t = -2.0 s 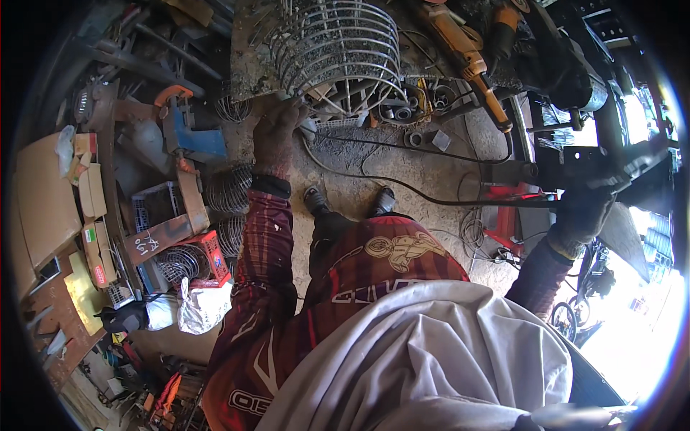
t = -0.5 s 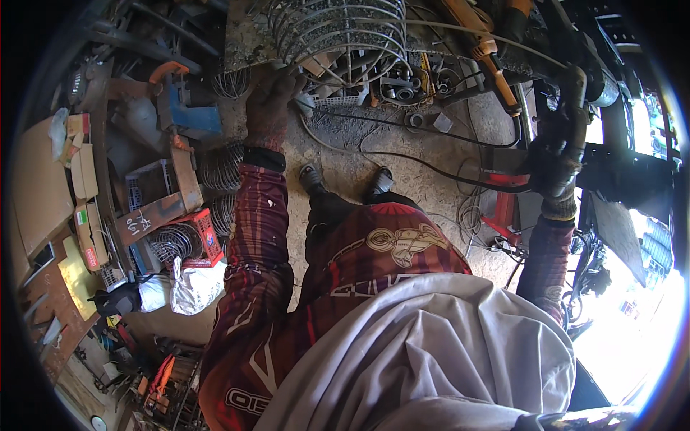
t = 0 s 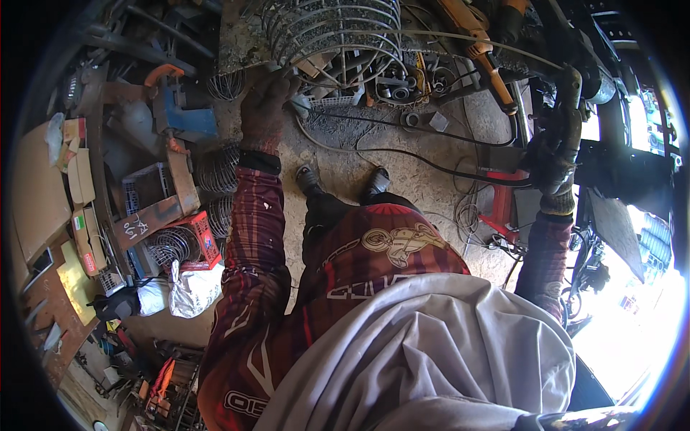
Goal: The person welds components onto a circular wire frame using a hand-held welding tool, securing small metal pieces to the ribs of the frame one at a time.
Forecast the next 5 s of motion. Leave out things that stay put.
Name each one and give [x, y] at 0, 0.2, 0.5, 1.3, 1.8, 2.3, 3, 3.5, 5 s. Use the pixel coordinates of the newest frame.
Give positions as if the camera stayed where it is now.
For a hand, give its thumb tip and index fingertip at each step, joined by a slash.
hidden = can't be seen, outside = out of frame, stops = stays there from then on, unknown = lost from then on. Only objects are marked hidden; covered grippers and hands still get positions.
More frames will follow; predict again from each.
welding electrode holder: [567, 124] [566, 123] [564, 121] [557, 115] [556, 115] [556, 115] [554, 113] [555, 112] [425, 19]
right hand: [543, 142]/[555, 113] [542, 140]/[552, 114] [541, 140]/[547, 119] [536, 132]/[533, 127] [536, 132]/[532, 124] [534, 134]/[532, 124] [529, 134]/[531, 121] [537, 128]/[533, 116] [438, 44]/outside

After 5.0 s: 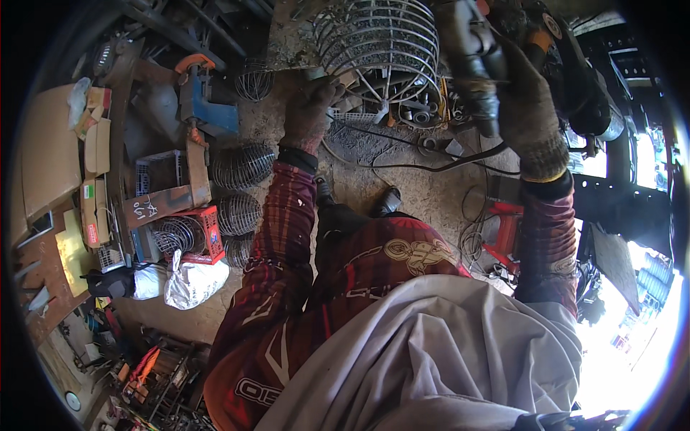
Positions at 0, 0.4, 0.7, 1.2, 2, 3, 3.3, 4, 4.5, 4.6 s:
welding electrode holder: [469, 54] [407, 65] [405, 72] [431, 59] [517, 77] [569, 158] [568, 154] stops
round wire cage frame: [375, 45] [357, 44] [354, 45] [366, 47] [380, 47] stops
right hand: [478, 77]/[488, 38] [432, 83]/[445, 34] [432, 81]/[443, 34] [444, 71]/[450, 34] [506, 97]/[514, 65] [551, 178]/[551, 157] [555, 169]/[549, 159] [559, 168]/[550, 157] [559, 168]/[550, 154] [565, 165]/[549, 158]

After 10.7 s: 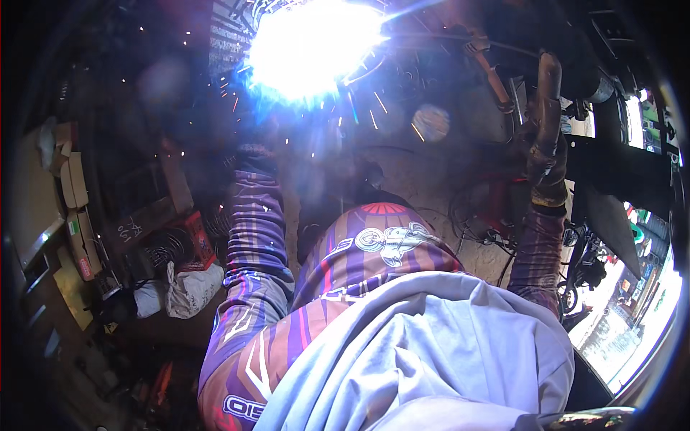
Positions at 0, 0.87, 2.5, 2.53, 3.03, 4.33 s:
welding electrode holder: [548, 111] [551, 115] [602, 143] [606, 149] [619, 164] [582, 113]
left hand: [276, 93]/[278, 83] [282, 80]/[282, 73] [269, 82]/[274, 75] [269, 82]/[274, 75] [263, 83]/[266, 74] [273, 78]/[280, 71]
right hand: [537, 128]/[530, 112] [531, 138]/[532, 120] [575, 134]/[601, 132] [576, 136]/[604, 135] [607, 143]/[606, 144] [580, 97]/[587, 119]

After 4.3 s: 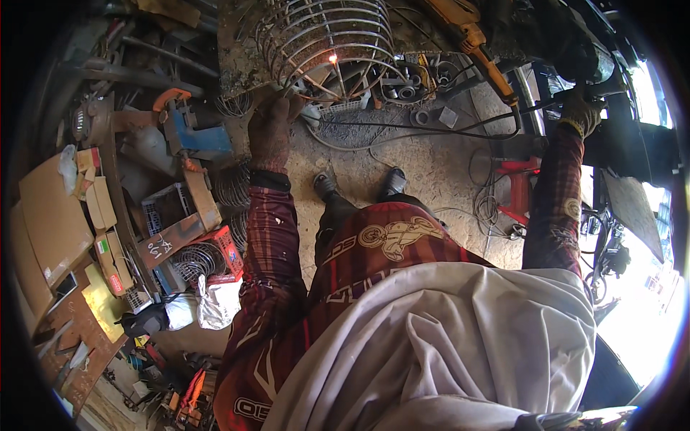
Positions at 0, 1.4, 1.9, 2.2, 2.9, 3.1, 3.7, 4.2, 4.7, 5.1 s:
left hand: [281, 100]/[287, 91] [272, 97]/[304, 81] [274, 99]/[307, 81] [280, 98]/[311, 83] [283, 98]/[304, 84] [283, 96]/[307, 82] [278, 99]/[305, 81] [279, 98]/[301, 81] [283, 94]/[307, 84] [283, 94]/[307, 85]
right hand: [580, 77]/[591, 98] [400, 68]/[367, 70] [400, 62]/[366, 63] [402, 65]/[369, 68] [406, 62]/[369, 64] [405, 62]/[369, 63] [401, 63]/[367, 62] [393, 64]/[365, 61] stops

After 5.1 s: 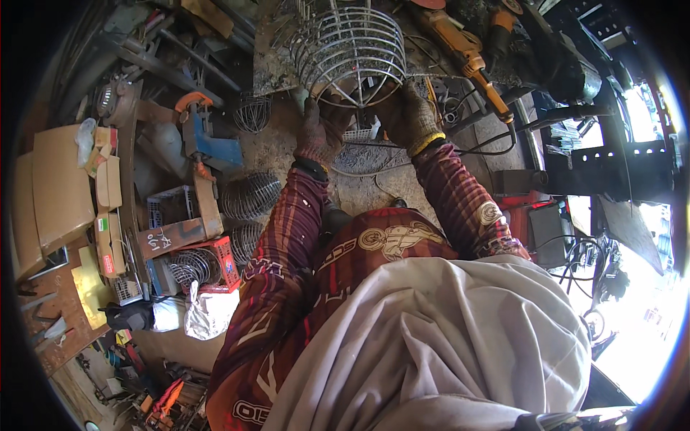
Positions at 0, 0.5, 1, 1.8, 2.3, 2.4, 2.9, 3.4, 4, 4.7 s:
curved metal wire piece: hidden hidden hidden hidden [469, 33] [472, 31] [398, 154] [405, 172] [398, 168] [354, 74]
left hand: [308, 100]/[331, 95] [270, 158]/[288, 159] [308, 240]/[305, 237] [286, 223]/[281, 227] [271, 227]/[269, 224] [266, 230]/[265, 228] [325, 175]/[330, 171] [377, 208]/[384, 206] [380, 196]/[382, 202] [340, 111]/[345, 113]
right hand: [408, 82]/[384, 74] [442, 126]/[424, 133] [426, 174]/[423, 182] [431, 59]/[444, 57] [463, 53]/[470, 59] [468, 55]/[470, 65] [428, 175]/[426, 173] [426, 190]/[424, 198] [423, 189]/[418, 193] [389, 107]/[389, 99]

